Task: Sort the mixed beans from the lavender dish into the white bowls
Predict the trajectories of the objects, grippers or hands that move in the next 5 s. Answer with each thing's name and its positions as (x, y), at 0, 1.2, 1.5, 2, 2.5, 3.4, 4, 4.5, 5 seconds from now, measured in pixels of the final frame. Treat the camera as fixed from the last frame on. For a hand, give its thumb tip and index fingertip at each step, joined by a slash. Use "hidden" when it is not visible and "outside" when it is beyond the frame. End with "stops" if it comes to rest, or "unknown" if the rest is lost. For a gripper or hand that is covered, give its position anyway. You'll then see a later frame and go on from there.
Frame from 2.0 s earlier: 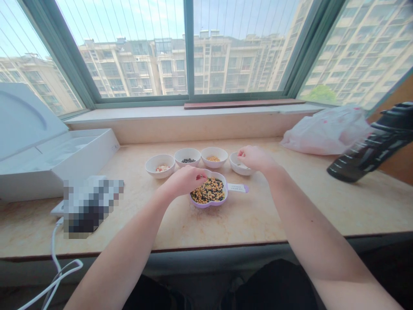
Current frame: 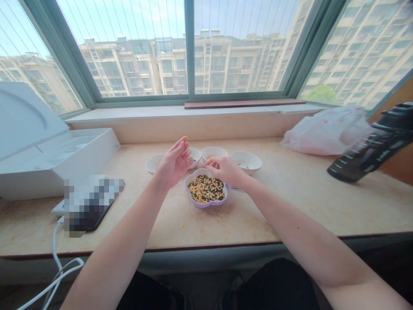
yellow soybean: (185, 139) (196, 150) (198, 154) (203, 160) (216, 153) hidden hidden hidden hidden
yellow soybean: hidden hidden hidden hidden hidden hidden hidden (210, 172) (180, 140)
left hand: (187, 144)/(187, 139) (197, 145)/(197, 155) (203, 151)/(200, 159) (209, 161)/(202, 169) (203, 166)/(201, 173) (210, 193)/(210, 195) (208, 191)/(209, 197) (209, 174)/(211, 178) (177, 133)/(187, 144)
right hand: (208, 168)/(205, 171) (208, 167)/(205, 170) (206, 164)/(204, 164) (203, 166)/(202, 165) (213, 156)/(212, 158) (214, 159)/(213, 161) (211, 161)/(210, 163) stops

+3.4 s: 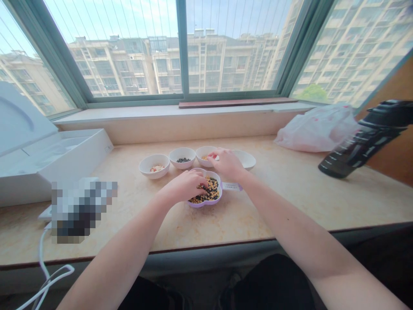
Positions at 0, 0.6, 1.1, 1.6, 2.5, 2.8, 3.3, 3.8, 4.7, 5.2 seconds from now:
yellow soybean: hidden hidden (204, 171) (172, 140) (197, 159) (199, 160) (200, 162) (211, 154) hidden hidden
left hand: (205, 193)/(205, 195) (202, 190)/(204, 197) (203, 174)/(205, 178) (169, 133)/(179, 144) (196, 159)/(194, 160) (197, 164)/(197, 165) (199, 164)/(199, 166) (201, 180)/(202, 185) (206, 192)/(205, 198) (205, 190)/(206, 191)
right hand: (209, 158)/(208, 160) (206, 160)/(205, 163) (204, 161)/(204, 163) (203, 162)/(203, 165) (203, 162)/(201, 166) (201, 162)/(198, 165) (199, 167)/(198, 170) (211, 156)/(210, 158) (207, 158)/(205, 158) (206, 160)/(204, 160)

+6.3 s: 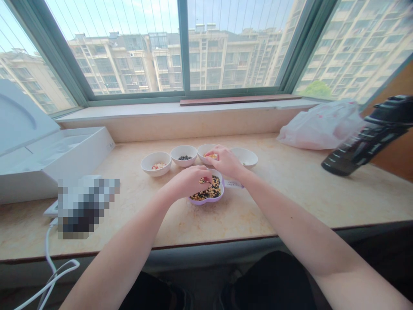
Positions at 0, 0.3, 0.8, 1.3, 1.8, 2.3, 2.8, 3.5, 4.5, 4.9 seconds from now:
black bean: (210, 182) (202, 155) (191, 156) (194, 147) (182, 153) hidden hidden hidden hidden hidden
left hand: (208, 183)/(209, 187) (203, 157)/(202, 159) (193, 155)/(192, 163) (195, 150)/(193, 152) (182, 152)/(183, 154) (182, 155)/(183, 151) (195, 165)/(200, 163) (194, 166)/(199, 163) (197, 173)/(199, 176) (197, 173)/(199, 176)
right hand: (206, 158)/(205, 158) (205, 158)/(204, 159) (204, 160)/(203, 161) (204, 161)/(202, 162) (203, 164)/(202, 166) (202, 172)/(200, 175) (197, 188)/(195, 187) (198, 185)/(196, 189) (210, 146)/(211, 152) (203, 156)/(204, 156)

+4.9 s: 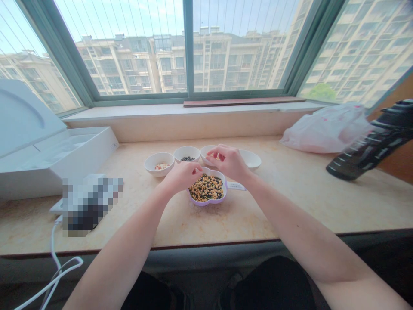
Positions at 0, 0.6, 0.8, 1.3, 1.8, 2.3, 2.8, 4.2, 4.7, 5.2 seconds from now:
yellow soybean: (207, 155) (216, 151) hidden hidden hidden hidden hidden hidden hidden hidden
black bean: hidden hidden hidden hidden hidden hidden hidden hidden (204, 165) (203, 156)
left hand: (200, 174)/(202, 177) (200, 180)/(203, 186) (199, 183)/(205, 189) (199, 187)/(204, 194) (203, 186)/(201, 193) (202, 187)/(202, 193) (203, 186)/(201, 194) (204, 186)/(206, 191) (206, 168)/(205, 169) (203, 158)/(202, 159)
right hand: (207, 158)/(207, 157) (217, 152)/(216, 154) (218, 153)/(217, 155) (218, 154)/(217, 155) (216, 155)/(215, 156) (216, 156)/(214, 155) (213, 157)/(211, 157) (207, 159)/(206, 163) stops

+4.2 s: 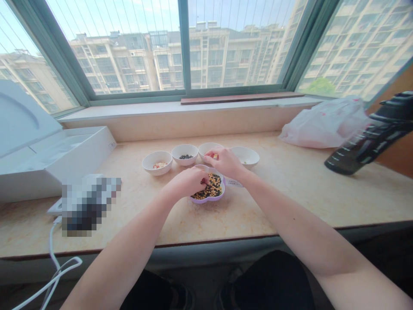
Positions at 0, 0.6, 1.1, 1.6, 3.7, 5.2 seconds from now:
black bean: hidden (202, 163) (200, 154) (199, 152) hidden hidden
small green bean: hidden hidden hidden hidden (192, 178) (238, 152)
left hand: (202, 183)/(205, 189) (204, 165)/(203, 167) (201, 155)/(199, 157) (198, 154)/(198, 154) (191, 163)/(194, 166) (196, 173)/(196, 178)
right hand: (205, 157)/(204, 160) (206, 158)/(204, 161) (203, 159)/(203, 163) (204, 160)/(203, 163) (194, 179)/(192, 184) (240, 156)/(241, 160)

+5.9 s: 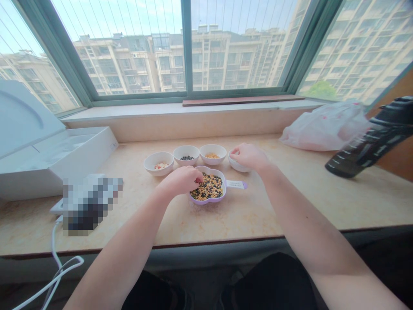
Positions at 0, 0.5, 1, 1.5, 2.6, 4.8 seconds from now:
yellow soybean: hidden (205, 174) (192, 149) (204, 159) (216, 151) hidden
left hand: (196, 183)/(202, 188) (203, 175)/(203, 178) (194, 149)/(190, 151) (204, 159)/(202, 159) (201, 176)/(203, 180) (200, 185)/(208, 186)
right hand: (233, 156)/(232, 157) (225, 152)/(227, 155) (209, 161)/(210, 166) (201, 164)/(199, 169) (215, 152)/(215, 154) (208, 159)/(207, 158)

